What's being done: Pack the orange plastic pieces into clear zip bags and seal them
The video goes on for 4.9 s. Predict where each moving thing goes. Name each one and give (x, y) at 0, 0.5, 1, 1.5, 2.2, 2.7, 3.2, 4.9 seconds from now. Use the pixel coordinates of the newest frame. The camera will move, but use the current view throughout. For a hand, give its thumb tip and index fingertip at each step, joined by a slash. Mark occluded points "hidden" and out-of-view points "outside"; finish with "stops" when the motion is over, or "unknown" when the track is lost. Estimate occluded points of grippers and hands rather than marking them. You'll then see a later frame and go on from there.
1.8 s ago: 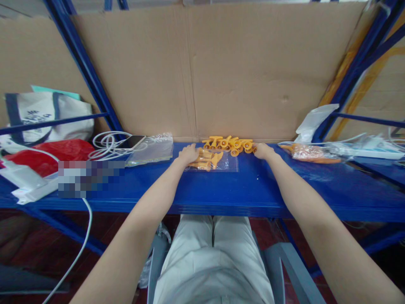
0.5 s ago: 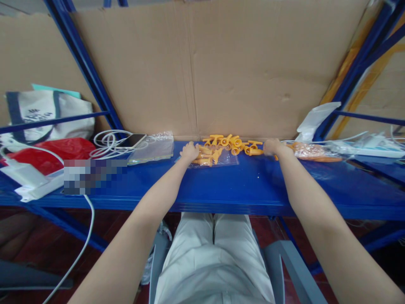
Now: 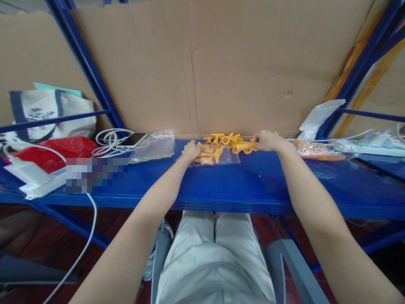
clear zip bag with colorful edge: (215, 155) (214, 155) (214, 155) (214, 157) (214, 157) (214, 157) (213, 156) (212, 169)
orange plastic piece: (245, 147) (224, 152) (221, 152) (221, 155) (219, 155) (218, 157) (215, 157) hidden
left hand: (198, 142)/(196, 142) (197, 141)/(197, 142) (198, 140)/(201, 143) (205, 141)/(205, 143) (208, 145)/(203, 140) (197, 139)/(194, 143) (194, 136)/(195, 142) (203, 145)/(202, 152)
right hand: (257, 146)/(253, 145) (231, 155)/(229, 155) (229, 155)/(229, 155) (226, 155)/(220, 152) (223, 148)/(229, 152) (227, 155)/(231, 156) (220, 156)/(224, 158) unknown

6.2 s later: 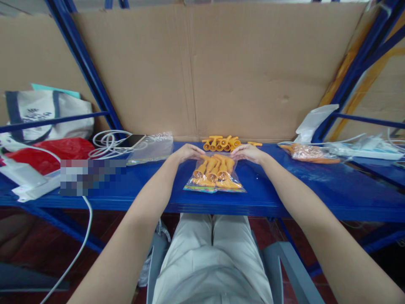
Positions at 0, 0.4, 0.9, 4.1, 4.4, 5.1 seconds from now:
clear zip bag with colorful edge: (215, 173) (214, 170) (213, 169) hidden (317, 149) (319, 148)
left hand: (204, 156)/(204, 153) (197, 154)/(203, 156) (202, 147)/(206, 152) (200, 143)/(206, 144) (201, 148)/(206, 145) (180, 154)/(174, 147)
right hand: (232, 156)/(232, 153) (236, 155)/(233, 157) (223, 156)/(227, 152) unknown

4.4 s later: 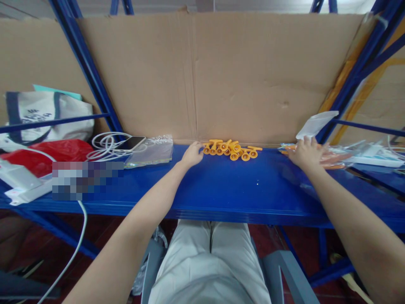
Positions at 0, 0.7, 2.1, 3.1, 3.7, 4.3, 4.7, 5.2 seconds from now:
clear zip bag with colorful edge: (151, 152) (151, 151) (217, 155) (211, 155) (209, 154) (207, 151) (203, 157) (200, 160)
orange plastic piece: (245, 155) (244, 153) (249, 152) (249, 136) (239, 155) (233, 156) (238, 154) (239, 155)
left hand: (201, 151)/(206, 149) (180, 157)/(174, 150) (199, 159)/(213, 154) (203, 162)/(198, 161) (202, 161)/(197, 161) (201, 160)/(197, 157) (218, 161)/(220, 160) (220, 166)/(229, 165)
right hand: (289, 147)/(296, 140) (241, 152)/(241, 149) (248, 155)/(250, 148) (255, 133)/(256, 128) (245, 147)/(247, 145) (237, 150)/(240, 149) (243, 145)/(245, 145) (244, 145)/(246, 144)

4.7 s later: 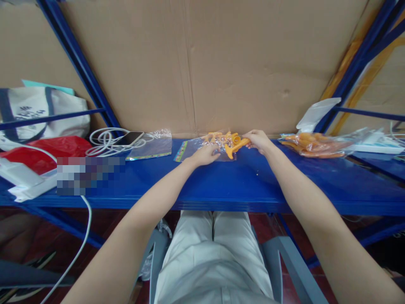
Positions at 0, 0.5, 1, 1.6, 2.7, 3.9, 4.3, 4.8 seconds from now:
clear zip bag with colorful edge: (202, 149) (199, 153) (206, 149) (212, 152) (221, 146) (223, 158) stops
orange plastic piece: (237, 146) (238, 147) (234, 145) (220, 155) (220, 144) (212, 155) (211, 155) (208, 156)
left hand: (218, 154)/(220, 153) (219, 159)/(228, 158) (221, 150)/(227, 147) (196, 140)/(195, 133) (200, 143)/(204, 134) (206, 149)/(210, 141) stops
right hand: (242, 137)/(244, 136) (244, 136)/(246, 136) (231, 141)/(235, 140) (227, 159)/(226, 158) (225, 148)/(225, 143) (221, 159)/(214, 151) (222, 160)/(214, 152) (221, 153)/(215, 150)

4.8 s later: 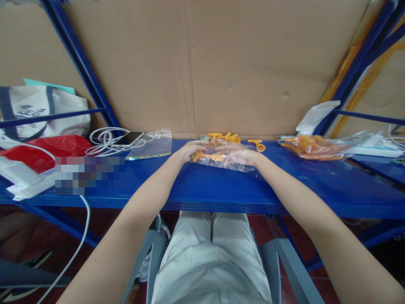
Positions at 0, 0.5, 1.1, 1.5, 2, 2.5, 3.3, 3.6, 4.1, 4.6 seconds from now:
clear zip bag with colorful edge: (221, 157) (210, 150) (207, 152) (207, 152) (204, 149) (208, 152) (217, 157) (220, 158) (213, 149) (205, 150)
orange plastic piece: (208, 156) (197, 155) (195, 155) (194, 155) (193, 153) (195, 155) (210, 161) (212, 162) (206, 154) (195, 154)
orange plastic piece: (257, 144) (255, 141) (261, 145) (265, 128) (236, 148) (224, 145) (215, 146) (214, 146) (209, 144) (197, 145)
left hand: (207, 150)/(210, 143) (193, 150)/(195, 144) (191, 148)/(193, 142) (190, 144)/(191, 142) (186, 146)/(190, 142) (188, 146)/(193, 142) (203, 147)/(209, 138) (206, 147)/(209, 138) (199, 143)/(201, 134) (189, 146)/(189, 138)
right hand: (221, 154)/(215, 150) (255, 141)/(253, 136) (259, 150)/(266, 146) (269, 128)/(269, 125) (240, 141)/(242, 138) (229, 143)/(233, 139) (221, 145)/(220, 142) (220, 145)/(220, 142) (224, 143)/(225, 141) (238, 147)/(234, 138)

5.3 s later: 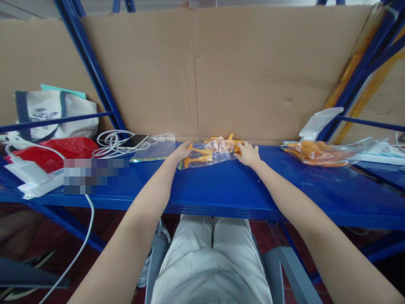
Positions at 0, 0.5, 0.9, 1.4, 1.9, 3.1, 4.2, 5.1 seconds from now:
clear zip bag with colorful edge: (207, 154) (208, 155) (212, 159) (213, 160) (214, 160) (215, 162) stops
orange plastic piece: (197, 160) (198, 162) (200, 163) (201, 164) (200, 165) (202, 166) (204, 166) (205, 165)
orange plastic piece: (200, 151) (202, 153) (207, 156) (210, 157) (209, 158) (212, 158) stops
orange plastic piece: (237, 146) (242, 142) (243, 142) (246, 139) (241, 139) (240, 159) (226, 156) (220, 153)
left hand: (193, 150)/(192, 141) (196, 152)/(196, 142) (204, 154)/(202, 141) (210, 158)/(205, 158) (210, 160)/(203, 160) (214, 156)/(211, 158) (209, 151)/(210, 149) (205, 150)/(208, 149)
right hand: (235, 153)/(234, 145) (244, 151)/(243, 147) (245, 150)/(244, 146) (251, 139)/(250, 133) (239, 145)/(238, 140) (248, 163)/(248, 162) (234, 157)/(234, 157) (231, 160)/(224, 155)

